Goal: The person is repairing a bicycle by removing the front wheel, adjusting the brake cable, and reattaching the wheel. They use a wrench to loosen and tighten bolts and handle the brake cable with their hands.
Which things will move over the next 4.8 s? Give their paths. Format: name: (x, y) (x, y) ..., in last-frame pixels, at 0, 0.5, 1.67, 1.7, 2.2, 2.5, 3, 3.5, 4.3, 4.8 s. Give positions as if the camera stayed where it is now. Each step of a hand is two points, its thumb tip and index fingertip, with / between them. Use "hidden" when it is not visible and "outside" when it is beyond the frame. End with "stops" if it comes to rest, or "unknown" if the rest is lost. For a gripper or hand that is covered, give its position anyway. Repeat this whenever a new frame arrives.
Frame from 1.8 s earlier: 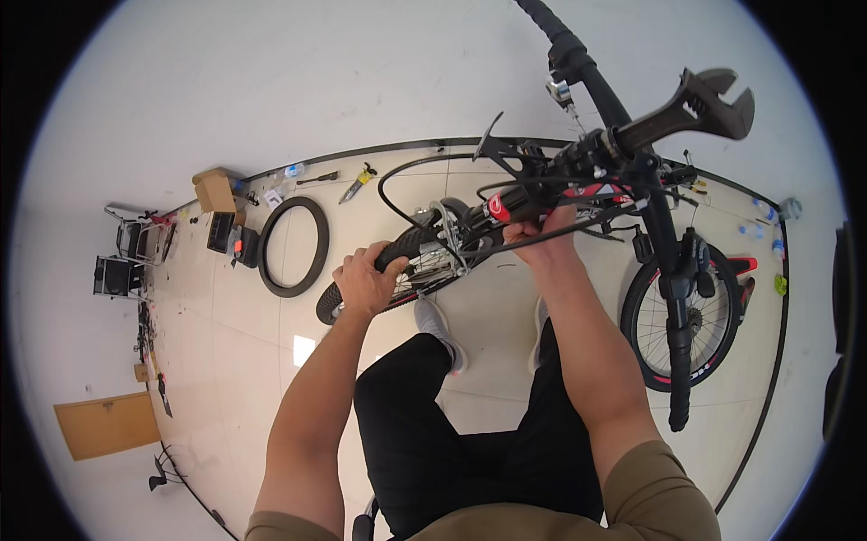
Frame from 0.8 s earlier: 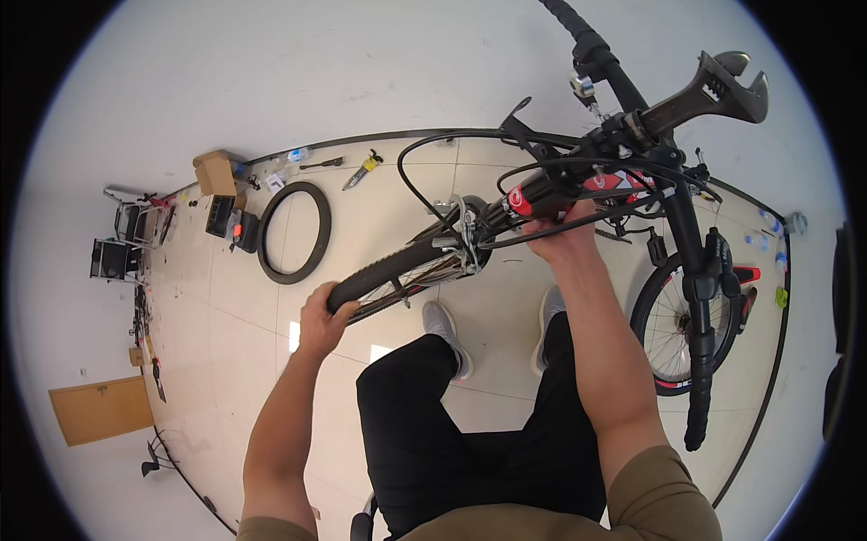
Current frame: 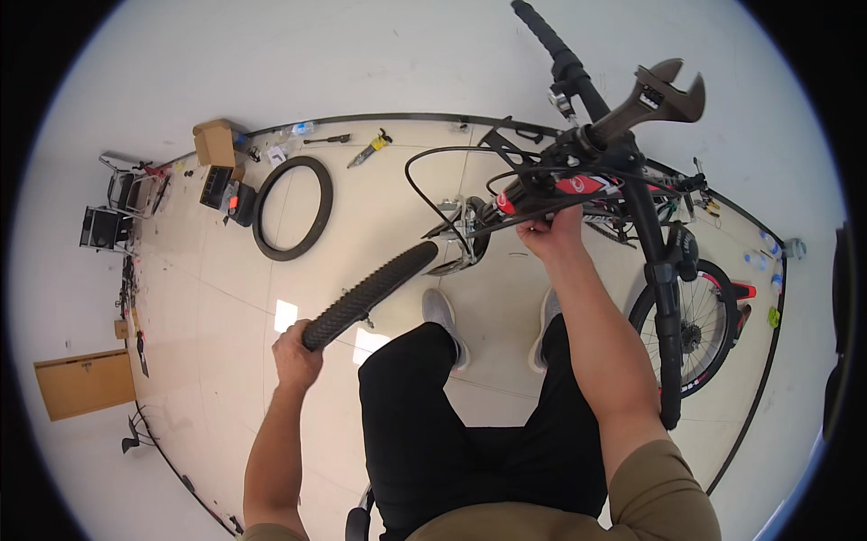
front bicycle wheel with knobby tire: (368, 296) (345, 300) (333, 293) (333, 288) (330, 296) (330, 296) (328, 294) (327, 297) (324, 307) (328, 306)
black and red bicycle frame with handlebar: (593, 187) (553, 194) (539, 209) (542, 205) (540, 206) (546, 205) (549, 206) (549, 206) (541, 205) (551, 201)
left hand: (321, 340)/(309, 323) (300, 339)/(289, 331) (301, 328)/(296, 315) (301, 328)/(297, 313) (302, 327)/(296, 312) (302, 326)/(296, 311) (301, 324)/(296, 308) (307, 321)/(301, 304) (314, 315)/(307, 301) (317, 314)/(310, 302)
right hand: (556, 182)/(543, 185) (534, 190)/(518, 196) (541, 213)/(528, 215) (541, 212)/(529, 215) (548, 215)/(532, 220) (552, 222)/(530, 223) (497, 251)/(488, 255) (483, 285)/(480, 267) (557, 299)/(581, 274) (573, 318)/(597, 299)

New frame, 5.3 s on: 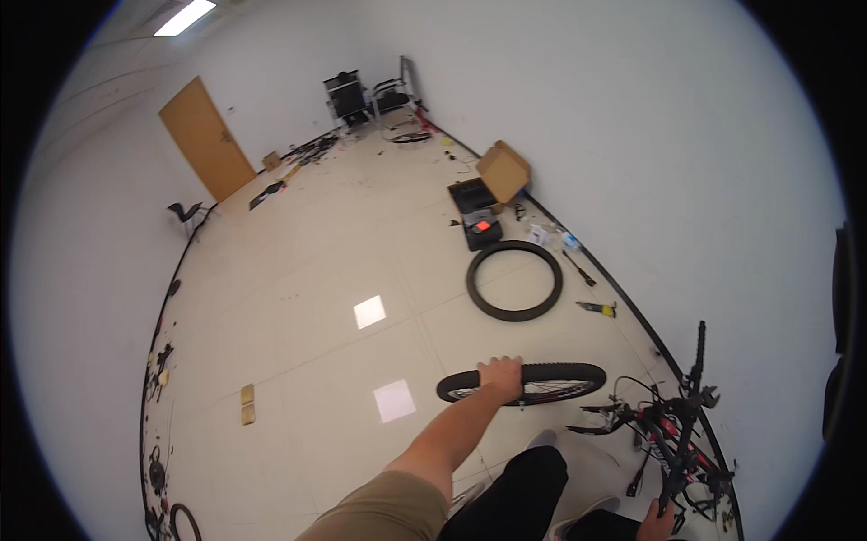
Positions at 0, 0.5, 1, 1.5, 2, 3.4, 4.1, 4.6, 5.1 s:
left hand: (512, 384)/(513, 369) (518, 387)/(520, 374) (520, 387)/(523, 373) (521, 386)/(524, 373) (525, 383)/(527, 366) (502, 378)/(500, 361) (496, 382)/(487, 374) (497, 384)/(490, 369) (498, 381)/(491, 367)

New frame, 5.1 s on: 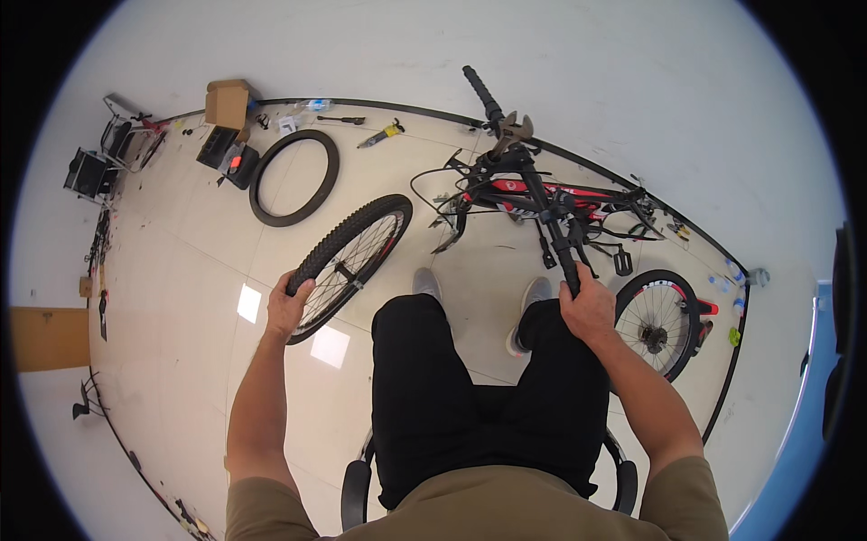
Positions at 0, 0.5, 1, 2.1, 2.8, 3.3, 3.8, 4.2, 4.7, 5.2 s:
front bicycle wheel with knobby tire: (347, 269) (345, 270) (347, 271) (342, 270) (342, 269) (343, 267) (343, 269) (356, 269) (358, 270) (370, 271)
left hand: (312, 283)/(301, 275) (315, 288)/(297, 272) (313, 288)/(303, 285) (314, 283)/(302, 286) (313, 281)/(302, 285) (311, 280)/(299, 282) (316, 281)/(301, 274) (332, 283)/(321, 279) (341, 287)/(328, 285) (355, 302)/(343, 279)

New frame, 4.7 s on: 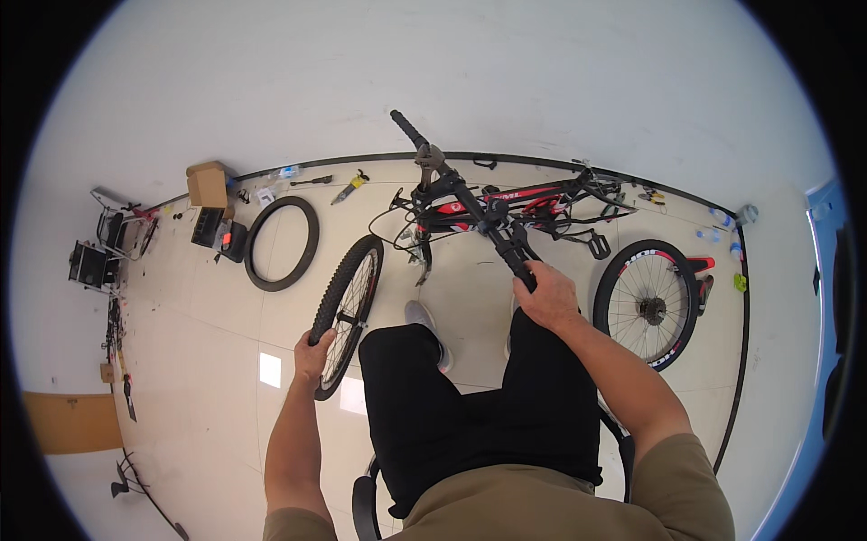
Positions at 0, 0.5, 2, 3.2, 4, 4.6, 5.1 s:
front bicycle wheel with knobby tire: (347, 315) (357, 313) (309, 348) (339, 373) (321, 365) stops
left hand: (333, 332)/(324, 334) (347, 343)/(334, 325) (282, 360)/(275, 361) (333, 429)/(339, 424) (303, 393)/(306, 391) (386, 296)/(375, 289) (407, 287)/(398, 281)
right hand: (520, 282)/(528, 269) (525, 283)/(532, 272) (530, 282)/(538, 268) (528, 293)/(539, 286) (535, 291)/(545, 286) (516, 295)/(524, 288) (534, 300)/(546, 294)

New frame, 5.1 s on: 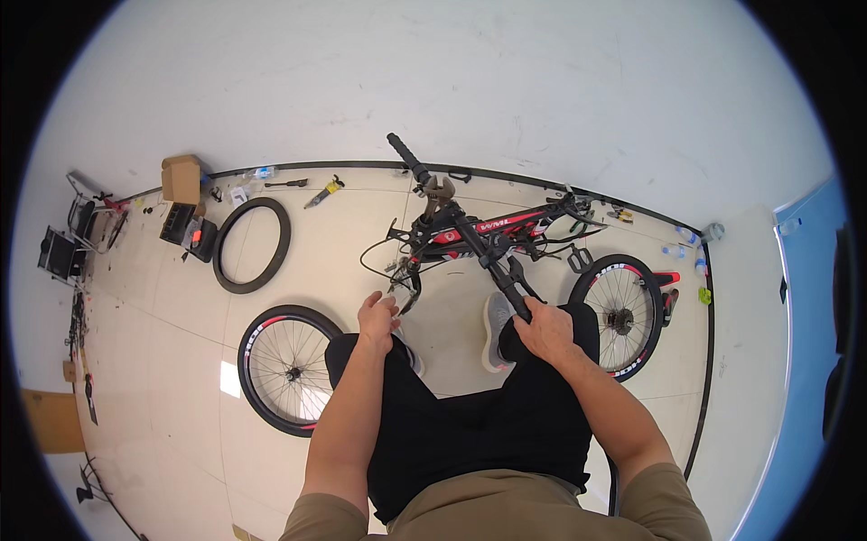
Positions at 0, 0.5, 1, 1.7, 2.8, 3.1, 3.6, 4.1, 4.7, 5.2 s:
silver brake caliper with cable: (400, 276) (398, 273) (402, 276) (404, 284) (418, 355) (429, 358) (427, 358) (436, 377) (442, 374) (441, 370)
left hand: (392, 300)/(382, 292) (392, 291)/(396, 287) (395, 276)/(401, 267) (405, 276)/(404, 275) (410, 325)/(429, 330) (431, 327)/(451, 331) (419, 325)/(439, 332) (396, 330)/(433, 355) (411, 335)/(434, 354) (412, 336)/(432, 350)
right hand: (517, 318)/(527, 312) (524, 320)/(535, 308) (527, 319)/(537, 312) (526, 321)/(537, 315) (517, 310)/(528, 307) (530, 298)/(533, 292) (504, 346)/(499, 331) (470, 347)/(455, 329) (466, 348)/(456, 325) (464, 341)/(457, 327)

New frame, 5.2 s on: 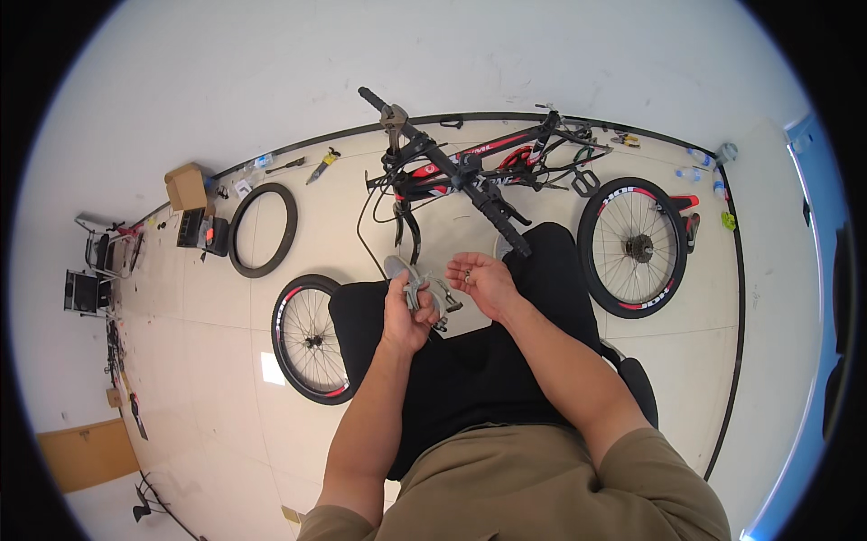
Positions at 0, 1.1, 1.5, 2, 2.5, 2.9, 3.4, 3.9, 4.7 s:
small metal nut: (469, 277) (459, 281) (458, 280) (459, 277) (457, 276) (455, 275) (453, 274) (450, 272) (445, 274)
left hand: (402, 271)/(426, 284) (418, 282)/(432, 279) (418, 281)/(433, 278) (419, 281)/(434, 278) (420, 281)/(431, 281) (420, 281)/(431, 281) (421, 280)/(431, 280) (427, 282)/(434, 286) (434, 285)/(436, 290)

